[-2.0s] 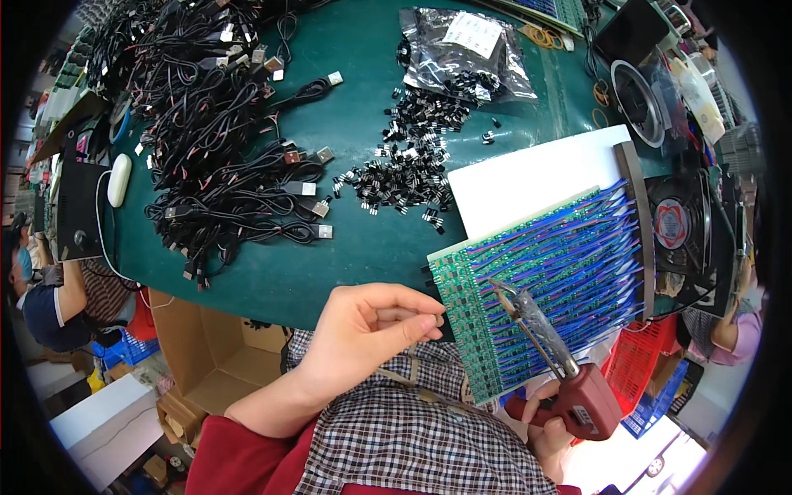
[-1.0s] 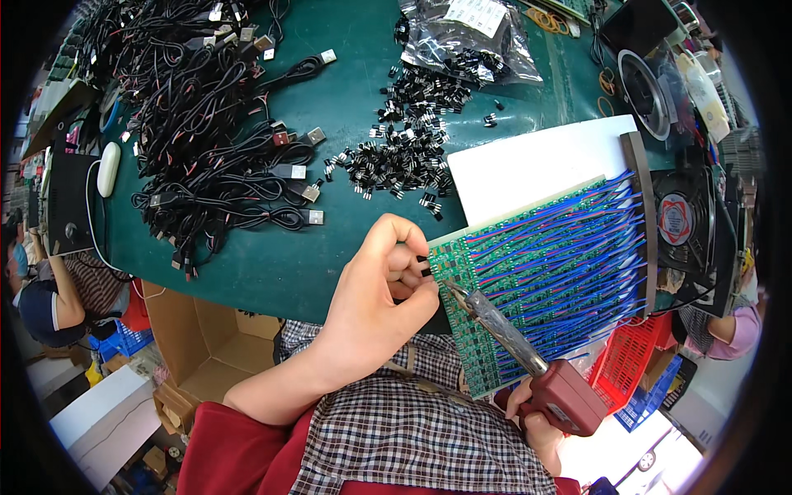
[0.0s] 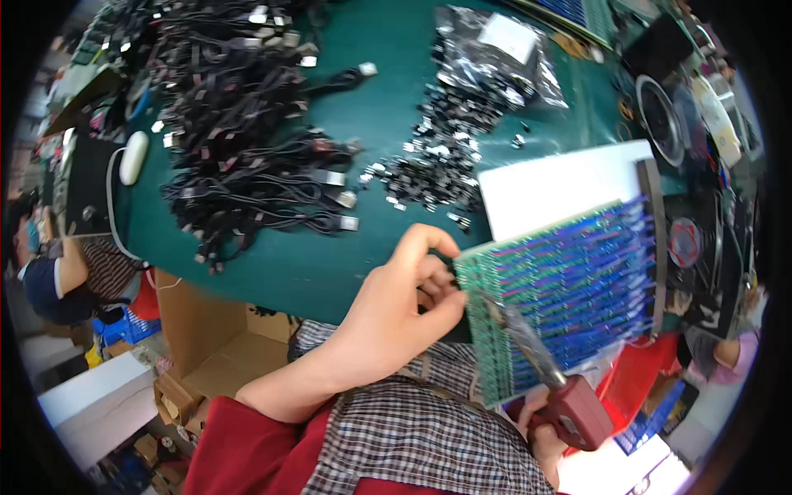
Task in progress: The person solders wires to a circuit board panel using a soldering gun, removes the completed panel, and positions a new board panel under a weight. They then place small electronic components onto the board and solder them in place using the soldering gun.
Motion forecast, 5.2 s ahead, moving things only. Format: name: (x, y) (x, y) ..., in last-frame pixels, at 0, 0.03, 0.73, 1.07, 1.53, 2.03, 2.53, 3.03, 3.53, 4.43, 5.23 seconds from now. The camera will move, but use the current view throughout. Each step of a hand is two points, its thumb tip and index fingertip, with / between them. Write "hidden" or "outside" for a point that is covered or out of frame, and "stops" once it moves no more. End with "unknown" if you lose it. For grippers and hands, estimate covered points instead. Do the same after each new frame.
red soldering gun: (568, 396) (570, 395) (582, 392) (581, 393) (579, 395) (576, 400) (562, 402) (553, 401) (557, 406) (579, 401) (576, 404)
small black three-pin component: hidden hidden hidden (359, 209) (381, 214) (463, 314) stops
left hand: (456, 292)/(446, 255) (445, 284)/(432, 245) (361, 198)/(348, 189) (346, 205)/(339, 183) (371, 225)/(373, 216) (452, 321)/(453, 301) (452, 309)/(442, 286) (451, 308)/(443, 284) (453, 308)/(443, 285) (378, 224)/(371, 203) (400, 263)/(407, 250)
right hand: (536, 429)/(528, 405) (542, 432)/(530, 406) (561, 429)/(556, 389) (560, 429)/(558, 389) (549, 431)/(544, 399) (548, 437)/(539, 401) (526, 441)/(529, 404) (516, 434)/(525, 405) (528, 434)/(520, 422) (556, 436)/(557, 388) (547, 445)/(540, 401)

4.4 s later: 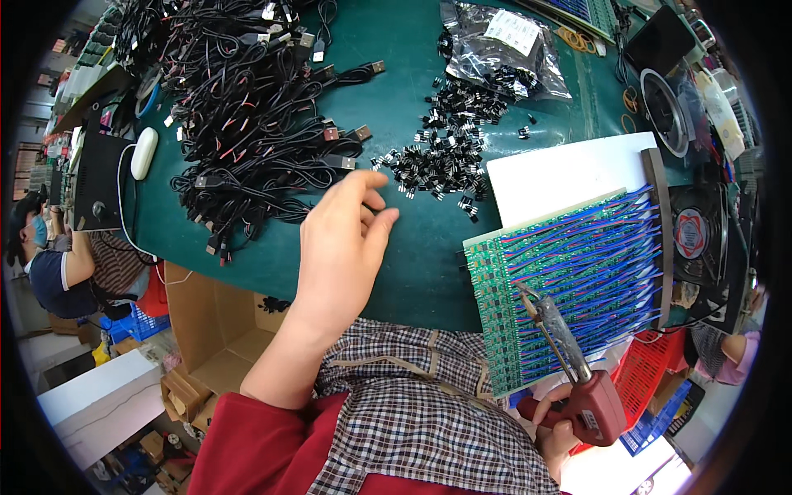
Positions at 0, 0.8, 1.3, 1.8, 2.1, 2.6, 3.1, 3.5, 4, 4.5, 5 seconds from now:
red soldering gun: (588, 392) (585, 395) (586, 396) (583, 395) (583, 395) (576, 399) (570, 398) (565, 399) (566, 404) (589, 407) (584, 397)
small black three-pin component: hidden (415, 247) (474, 326) (477, 309) stops
left hand: (389, 213)/(382, 193) (411, 251)/(418, 238) (459, 330)/(464, 315) (467, 318)/(470, 307) (462, 316)/(463, 303) (469, 307)/(462, 278) (470, 306)/(463, 277) (468, 306)/(463, 275) (469, 305)/(464, 275) (474, 309)/(467, 276) (375, 177)/(365, 168)
right hand: (565, 428)/(566, 381) (556, 437)/(549, 393) (556, 442)/(549, 395) (554, 444)/(544, 396) (554, 443)/(545, 394) (547, 442)/(540, 396) (543, 434)/(536, 409) (529, 433)/(540, 396) (527, 439)/(533, 416) (568, 439)/(553, 399) (562, 431)/(561, 393)

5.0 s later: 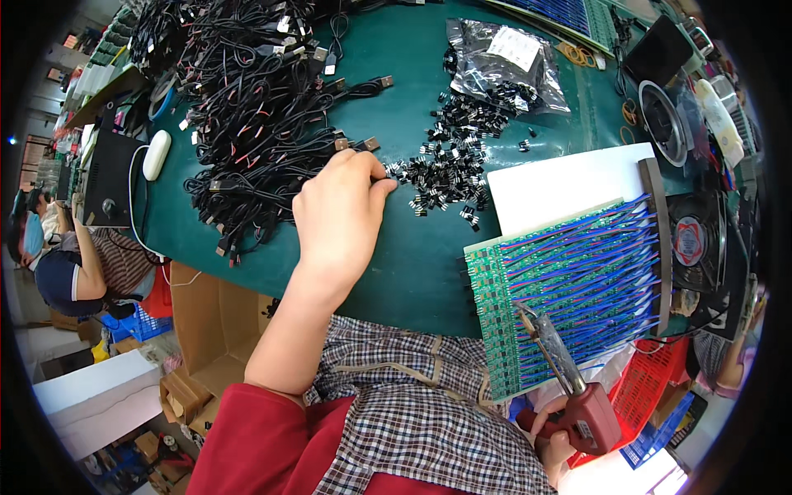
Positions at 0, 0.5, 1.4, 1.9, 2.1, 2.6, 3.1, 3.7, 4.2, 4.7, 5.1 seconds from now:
red soldering gun: (583, 405) (581, 406) (572, 416) (565, 414) (563, 414) (557, 420) (554, 422) (582, 414) (584, 415) (574, 402) (562, 380)
small black three-pin component: (389, 177) (455, 325) (475, 324) (475, 324) (476, 324) (476, 323) (475, 323) (474, 326) (474, 326) hidden hidden
left hand: (381, 187)/(372, 178) (445, 323)/(447, 321) (466, 327)/(462, 314) (468, 324)/(461, 311) (469, 326)/(461, 312) (468, 323)/(460, 313) (470, 324)/(463, 310) (410, 229)/(408, 217) (405, 211)/(406, 203) (405, 271)/(404, 266) (384, 249)/(387, 240)
right hand: (560, 438)/(560, 401) (556, 444)/(547, 404) (540, 457)/(539, 417) (535, 449)/(532, 427) (530, 447)/(532, 427) (516, 445)/(520, 443) (522, 442)/(527, 434) (556, 442)/(551, 410) (560, 446)/(555, 408) (549, 429)/(551, 398) (540, 409)/(555, 369)

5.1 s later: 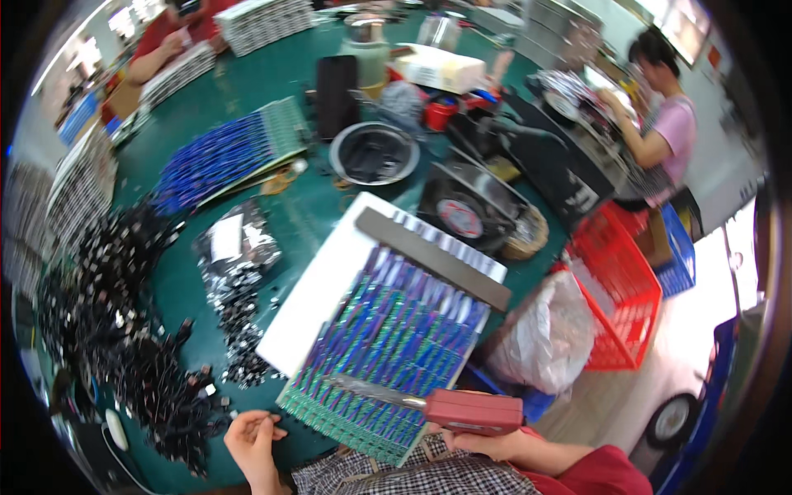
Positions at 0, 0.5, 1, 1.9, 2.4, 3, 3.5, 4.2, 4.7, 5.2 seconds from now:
red soldering gun: (452, 410) (591, 391) (607, 247) (617, 245) (562, 279) (615, 266) (582, 291) (526, 412) (503, 424) (496, 425)
left hand: (267, 418)/(265, 412) (250, 414)/(248, 406) (253, 414)/(247, 402) (257, 416)/(256, 405) (258, 417)/(254, 404) (257, 416)/(252, 403) (285, 447)/(271, 431) (344, 446)/(308, 416) (344, 435)/(309, 408) (344, 435)/(314, 409)
right hand: (451, 441)/(437, 408) (570, 414)/(577, 373) (613, 255)/(600, 240) (613, 258)/(604, 240) (579, 302)/(571, 259) (608, 292)/(602, 266) (596, 307)/(575, 286) (518, 451)/(505, 413) (485, 459)/(483, 442) (485, 468)/(481, 444)

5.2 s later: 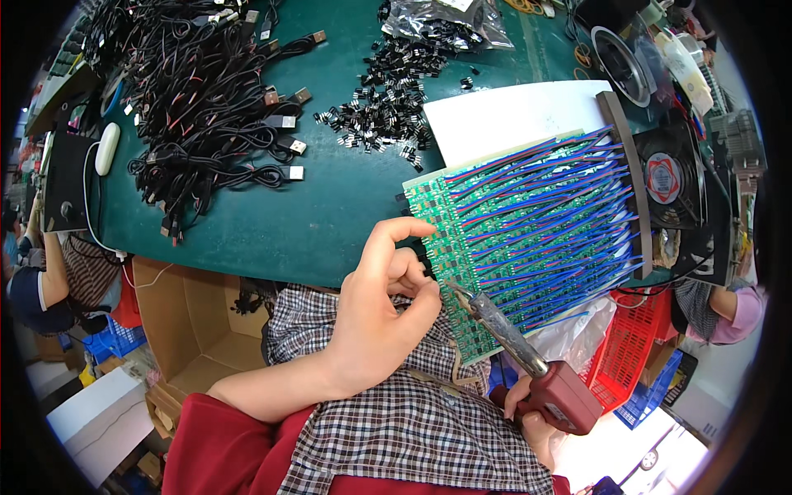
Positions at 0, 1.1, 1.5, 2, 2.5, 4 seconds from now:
left hand: (432, 289)/(424, 231) (431, 286)/(424, 238) (433, 286)/(421, 240) (433, 284)/(423, 241) (432, 285)/(422, 242) (318, 163)/(318, 149)
right hand: (508, 420)/(516, 391) (496, 409)/(505, 401) (495, 413)/(501, 406) (502, 407)/(507, 406) (501, 421)/(510, 399) (501, 419)/(506, 403)

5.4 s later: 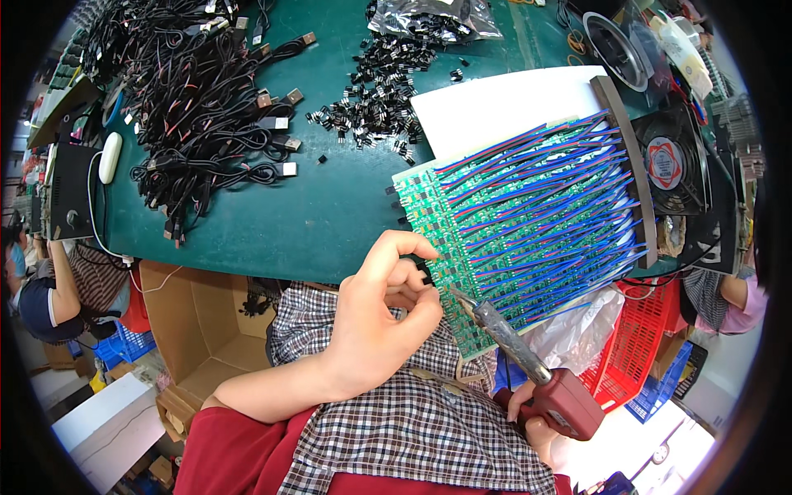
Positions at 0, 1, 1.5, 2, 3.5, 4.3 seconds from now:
red soldering gun: (554, 389) (543, 391) (545, 390) (565, 397) (643, 394) (571, 400)
left hand: (427, 296)/(425, 259) (430, 294)/(429, 266) (432, 294)/(428, 264) (432, 294)/(426, 265) (321, 166)/(320, 162) (430, 305)/(416, 290)
right hand: (512, 423)/(516, 400) (498, 415)/(503, 412) (500, 414)/(505, 408) (529, 418)/(525, 403) (626, 396)/(642, 372) (536, 431)/(523, 403)

